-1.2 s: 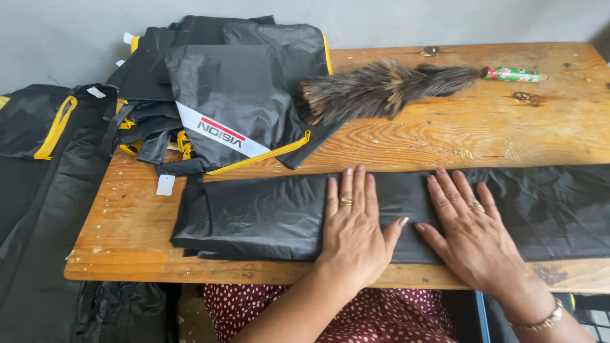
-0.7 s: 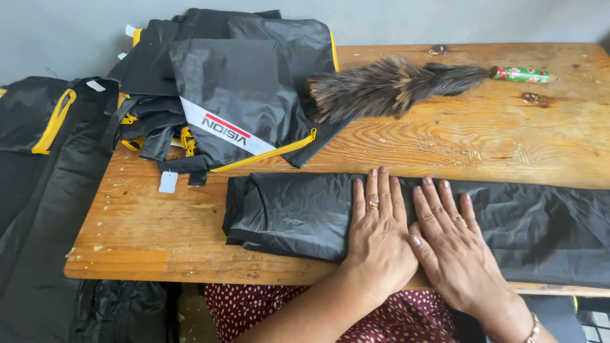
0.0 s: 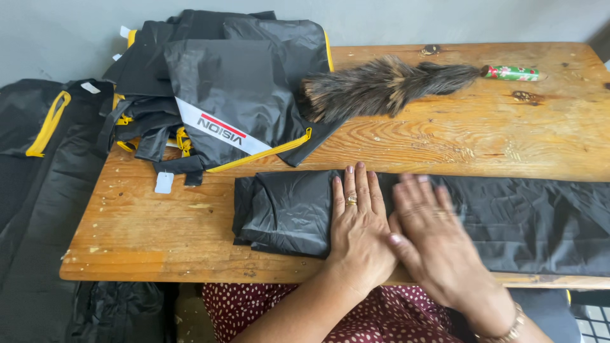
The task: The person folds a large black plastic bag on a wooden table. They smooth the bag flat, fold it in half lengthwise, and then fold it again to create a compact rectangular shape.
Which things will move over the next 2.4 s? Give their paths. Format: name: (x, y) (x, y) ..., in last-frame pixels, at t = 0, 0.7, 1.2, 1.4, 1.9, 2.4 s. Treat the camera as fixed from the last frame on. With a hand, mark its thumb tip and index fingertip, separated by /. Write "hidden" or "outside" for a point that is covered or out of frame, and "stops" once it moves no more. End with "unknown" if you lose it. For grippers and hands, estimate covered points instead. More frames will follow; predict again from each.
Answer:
folded black plastic bag: (459, 225) (486, 223) stops
left hand: (398, 214)/(371, 171) (386, 218)/(365, 174) (438, 223)/(417, 175) (424, 208)/(401, 171) (388, 200)/(353, 155) (331, 186)/(295, 164)
right hand: (388, 237)/(397, 185) (395, 234)/(406, 184) (410, 242)/(410, 192) (406, 235)/(407, 189) (418, 237)/(423, 189) (408, 243)/(407, 195)

